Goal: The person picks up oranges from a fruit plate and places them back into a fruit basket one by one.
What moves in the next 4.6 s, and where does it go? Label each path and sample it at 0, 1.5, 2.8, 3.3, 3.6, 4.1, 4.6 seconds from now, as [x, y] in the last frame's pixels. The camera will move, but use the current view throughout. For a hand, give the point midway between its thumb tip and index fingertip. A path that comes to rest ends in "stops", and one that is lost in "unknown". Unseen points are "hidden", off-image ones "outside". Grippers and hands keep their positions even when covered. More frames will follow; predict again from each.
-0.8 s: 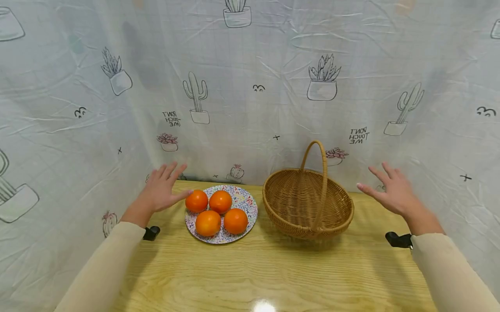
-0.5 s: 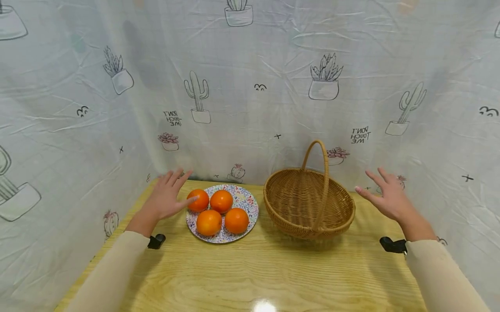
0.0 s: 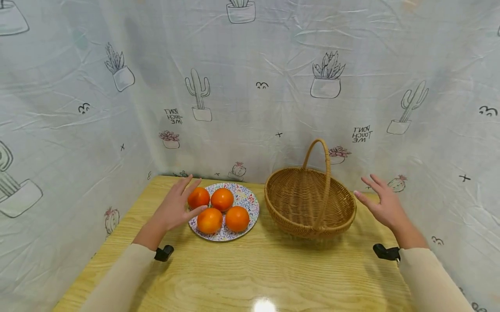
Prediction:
orange: [209, 221] [210, 221] [211, 217] [216, 209] [221, 201] [236, 190] [250, 192]
left hand: [199, 195] [208, 219] [208, 218] [214, 208] [219, 200] [238, 187] [252, 182]
right hand: [359, 186] [350, 198] [350, 198] [350, 198] [350, 198] [350, 199] [349, 202]

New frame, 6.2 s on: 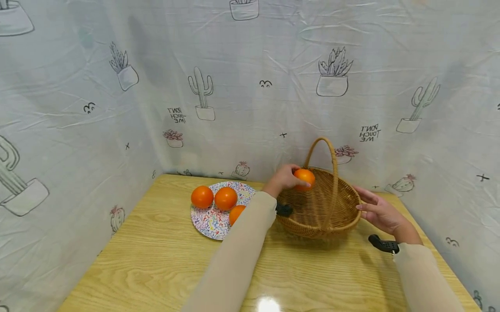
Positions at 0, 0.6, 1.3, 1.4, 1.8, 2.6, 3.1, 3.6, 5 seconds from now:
orange: [304, 179] [300, 212] stops
left hand: [305, 179] [301, 183] [300, 177] [296, 174] [272, 173] [224, 188] [203, 189] [199, 192] [200, 196]

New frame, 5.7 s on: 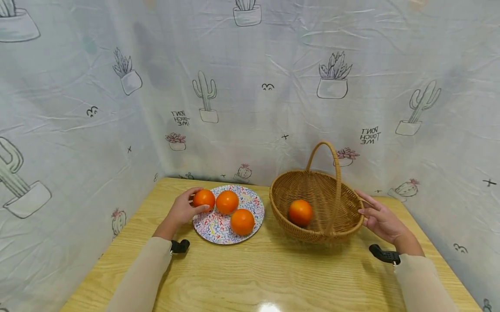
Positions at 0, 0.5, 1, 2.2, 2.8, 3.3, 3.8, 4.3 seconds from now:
orange: [204, 201] [203, 200] [203, 198] [235, 182] [261, 174] [281, 161] [295, 161] [303, 166]
left hand: [202, 198] [201, 198] [199, 197] [232, 182] [257, 174] [277, 164] [291, 163] [300, 170]

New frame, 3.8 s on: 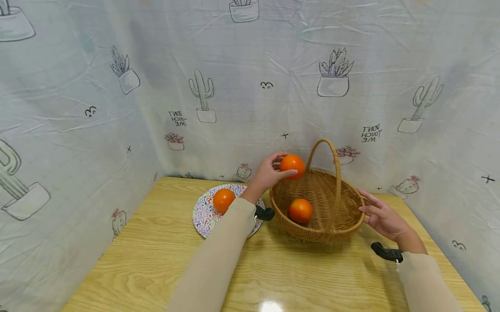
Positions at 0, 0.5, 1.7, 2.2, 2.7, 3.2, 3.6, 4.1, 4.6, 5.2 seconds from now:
orange: [293, 167] [301, 173] [321, 210] stops
left hand: [290, 162] [300, 170] [301, 180] [296, 173] [279, 172] [252, 180] [229, 186] [224, 193] stops

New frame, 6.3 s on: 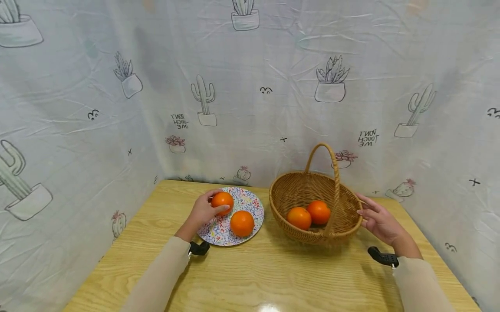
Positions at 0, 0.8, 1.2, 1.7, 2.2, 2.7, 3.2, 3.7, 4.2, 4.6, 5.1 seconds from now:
orange: [223, 204] [230, 194] [240, 189] [252, 187] [265, 184] [284, 178] [297, 177] [303, 184] [301, 189] [306, 200] [306, 200]
left hand: [222, 199] [228, 189] [239, 185] [251, 180] [265, 178] [284, 173] [298, 172] [305, 180] [302, 184] [302, 185] [299, 180]

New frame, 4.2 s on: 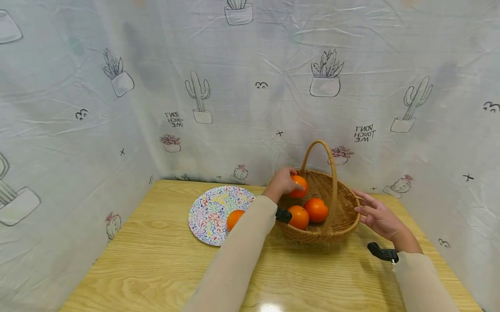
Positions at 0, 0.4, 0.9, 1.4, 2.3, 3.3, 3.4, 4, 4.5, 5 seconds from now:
orange: [298, 186] [302, 198] stops
left hand: [299, 182] [299, 183] [296, 177] [271, 177] [240, 221] [235, 213] stops

